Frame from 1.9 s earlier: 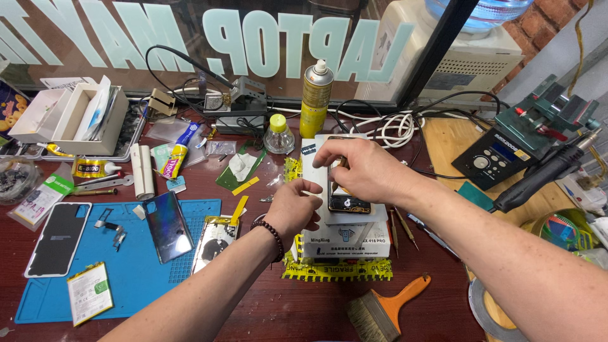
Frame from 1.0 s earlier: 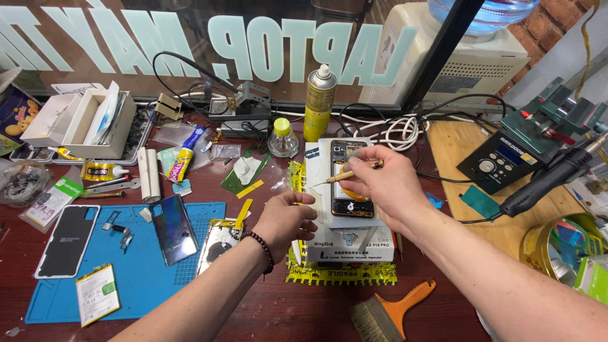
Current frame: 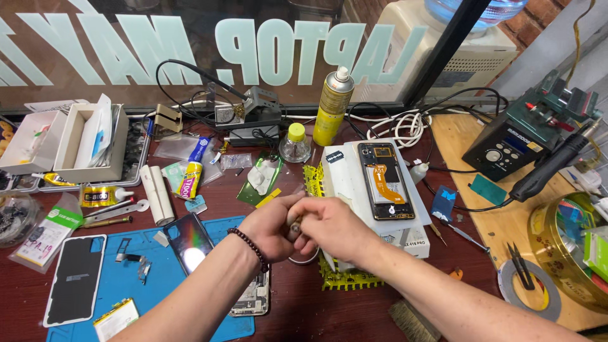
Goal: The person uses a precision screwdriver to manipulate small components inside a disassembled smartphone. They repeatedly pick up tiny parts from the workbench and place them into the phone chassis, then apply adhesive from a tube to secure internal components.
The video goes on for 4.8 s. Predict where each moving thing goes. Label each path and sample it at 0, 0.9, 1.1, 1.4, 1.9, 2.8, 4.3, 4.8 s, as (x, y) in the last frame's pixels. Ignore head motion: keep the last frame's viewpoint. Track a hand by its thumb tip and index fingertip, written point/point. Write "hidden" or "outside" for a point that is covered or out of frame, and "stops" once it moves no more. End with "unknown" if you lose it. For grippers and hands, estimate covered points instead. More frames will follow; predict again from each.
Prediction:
brass precision screwdriver: (295, 228) (244, 207) stops
yellow adhesive tube: (191, 179) (191, 179) (191, 179) (191, 179) (191, 179) (191, 179) (204, 165) (374, 182)
black phone back cover with white rim: (76, 278) (76, 278) (66, 271) (76, 274) stops
left hand: (301, 186)/(313, 201) (133, 224)/(115, 220) (117, 251)/(66, 255) (105, 253)/(81, 253) (236, 207)/(232, 207) (308, 219)/(307, 223) (218, 157)/(201, 146) (322, 167)/(330, 178)
right hand: (302, 221)/(287, 222) (299, 220)/(288, 213) (282, 223)/(273, 218) (285, 226)/(276, 221) (310, 212)/(297, 206) (313, 217)/(300, 213) (329, 229)/(327, 218) (367, 191)/(360, 187)

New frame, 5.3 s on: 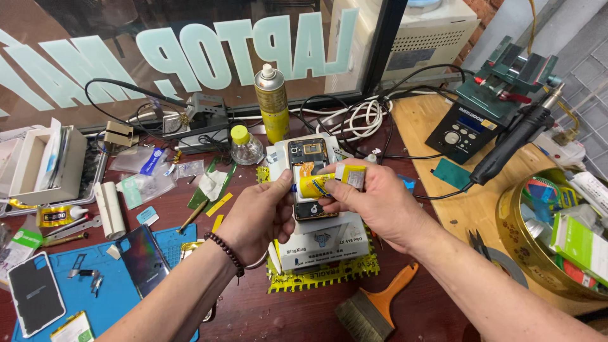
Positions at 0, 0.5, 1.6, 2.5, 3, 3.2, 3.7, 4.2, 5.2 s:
yellow adhesive tube: (329, 181) (318, 172) (316, 118) (311, 119) (314, 120) (317, 120) (326, 119) (328, 118) (347, 119)
left hand: (291, 176)/(292, 201) (285, 170)/(292, 195) (241, 183)/(235, 183) (309, 176)/(280, 152) stops
right hand: (330, 184)/(320, 178) (321, 181)/(315, 173) (319, 119)/(316, 114) (311, 122)/(310, 117) (314, 122)/(313, 117) (317, 121)/(316, 117) (326, 121)/(325, 117) (329, 119)/(330, 113) (347, 121)/(347, 114)

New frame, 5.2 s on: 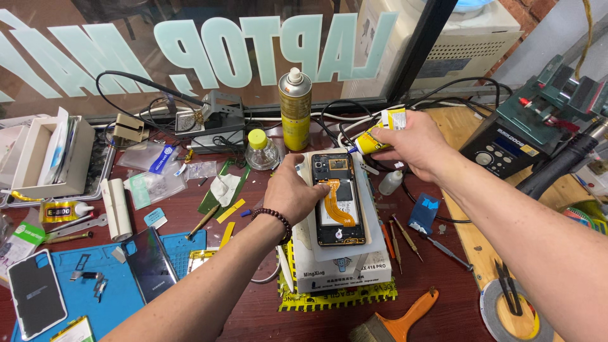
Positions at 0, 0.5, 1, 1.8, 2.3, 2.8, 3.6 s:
yellow adhesive tube: (377, 135) (382, 139) (385, 144) (385, 162) (386, 174) (388, 180) (391, 194)
right hand: (374, 133)/(374, 126) (379, 136)/(377, 131) (381, 141)/(380, 135) (382, 157)/(383, 153) (383, 168)/(386, 167) (385, 176)/(388, 177) (388, 190)/(391, 193)

